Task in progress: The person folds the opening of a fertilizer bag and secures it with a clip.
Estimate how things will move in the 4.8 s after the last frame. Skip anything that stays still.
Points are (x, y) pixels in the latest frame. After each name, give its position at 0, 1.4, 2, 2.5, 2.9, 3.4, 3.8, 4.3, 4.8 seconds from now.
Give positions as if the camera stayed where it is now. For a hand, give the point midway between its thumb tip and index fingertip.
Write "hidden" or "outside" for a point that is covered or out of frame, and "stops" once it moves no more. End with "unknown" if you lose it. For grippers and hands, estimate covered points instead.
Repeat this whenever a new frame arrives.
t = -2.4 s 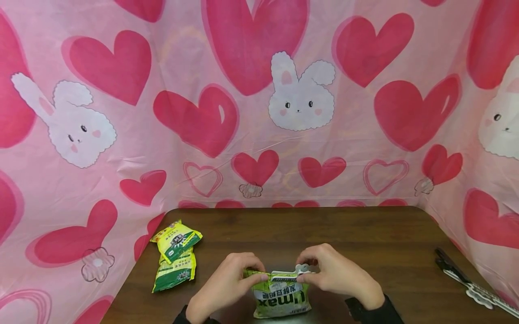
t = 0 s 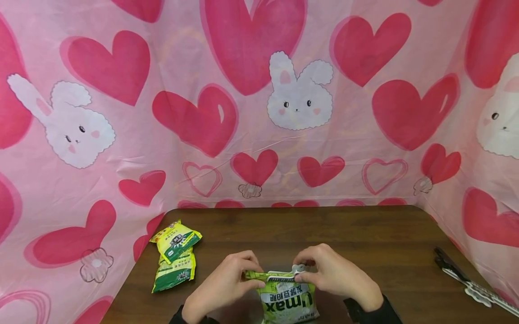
light green Umax fertilizer bag: (286, 300) (288, 300) (288, 301) (290, 301) (290, 302) (291, 305) (293, 310) (284, 312) (278, 301)
white bag clip: (295, 272) (293, 271) (290, 272) (291, 273) (291, 275) (290, 283) (302, 300) (283, 313) (260, 310)
left hand: (263, 285) (260, 279) (261, 279) (272, 284) (272, 292) (273, 294) (274, 299) (261, 300) (259, 276)
right hand: (289, 279) (285, 281) (283, 286) (284, 287) (284, 289) (288, 286) (289, 287) (282, 292) (278, 301)

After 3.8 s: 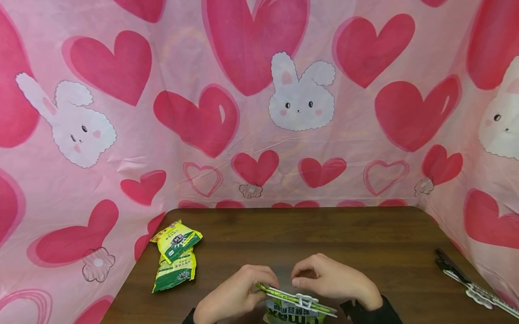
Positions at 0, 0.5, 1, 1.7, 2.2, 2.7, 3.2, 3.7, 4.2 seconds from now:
light green Umax fertilizer bag: (294, 311) (285, 312) (279, 302) (294, 303) (293, 304) (297, 302) (309, 282) (309, 282) (311, 277)
white bag clip: (302, 301) (283, 314) (260, 310) (264, 305) (265, 305) (269, 299) (292, 263) (293, 261) (297, 256)
left hand: (275, 300) (261, 300) (259, 277) (244, 290) (237, 297) (236, 299) (233, 303) (234, 304) (230, 312)
right hand: (289, 288) (283, 293) (278, 302) (291, 305) (290, 312) (297, 307) (309, 282) (306, 292) (306, 287)

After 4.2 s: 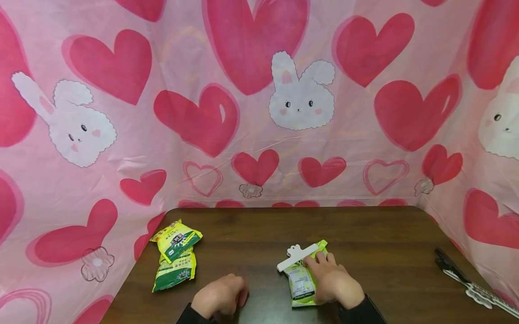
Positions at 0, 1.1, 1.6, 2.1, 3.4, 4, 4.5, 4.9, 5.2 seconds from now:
light green Umax fertilizer bag: (311, 276) (313, 272) (313, 272) (313, 272) (318, 256) (320, 246) (324, 238) stops
white bag clip: (297, 256) (300, 252) (299, 252) (300, 252) (306, 237) (309, 230) (313, 223) stops
left hand: (230, 311) outside outside outside (212, 261) (203, 265) (206, 261) (207, 257) (201, 258)
right hand: (306, 287) (296, 305) (295, 308) (295, 308) (297, 294) (302, 282) (305, 273) stops

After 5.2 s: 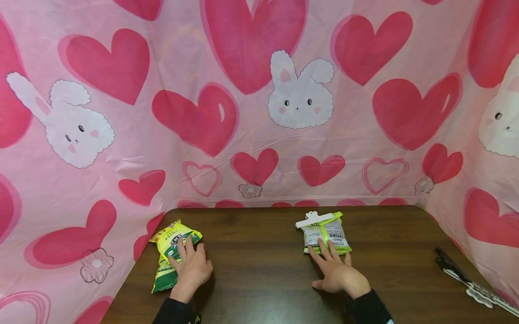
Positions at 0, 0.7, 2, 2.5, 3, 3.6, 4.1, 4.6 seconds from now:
yellow and dark green fertilizer bag: (176, 240) (176, 241) (191, 236) (216, 236) (234, 244) (253, 256) (257, 259) (263, 265)
left hand: (201, 259) (197, 262) (208, 245) (231, 250) (252, 264) (274, 283) (281, 291) (284, 293)
right hand: (307, 269) (307, 266) (301, 258) (291, 264) (274, 284) (276, 278) (278, 269) (282, 269)

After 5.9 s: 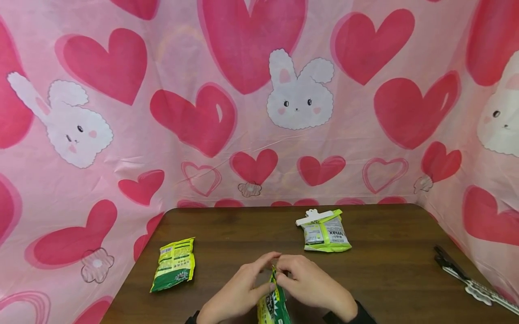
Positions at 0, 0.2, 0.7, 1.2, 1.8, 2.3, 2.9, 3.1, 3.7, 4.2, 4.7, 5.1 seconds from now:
yellow and dark green fertilizer bag: (273, 304) (277, 305) (276, 295) (275, 281) (277, 280) (277, 280) (277, 282) (277, 283) stops
left hand: (278, 271) (275, 279) (263, 276) (268, 279) (270, 273) (268, 267) (271, 281) (270, 284) (269, 282) stops
right hand: (277, 283) (270, 283) (278, 298) (279, 280) (285, 269) (287, 263) (284, 268) (283, 270) (279, 280) stops

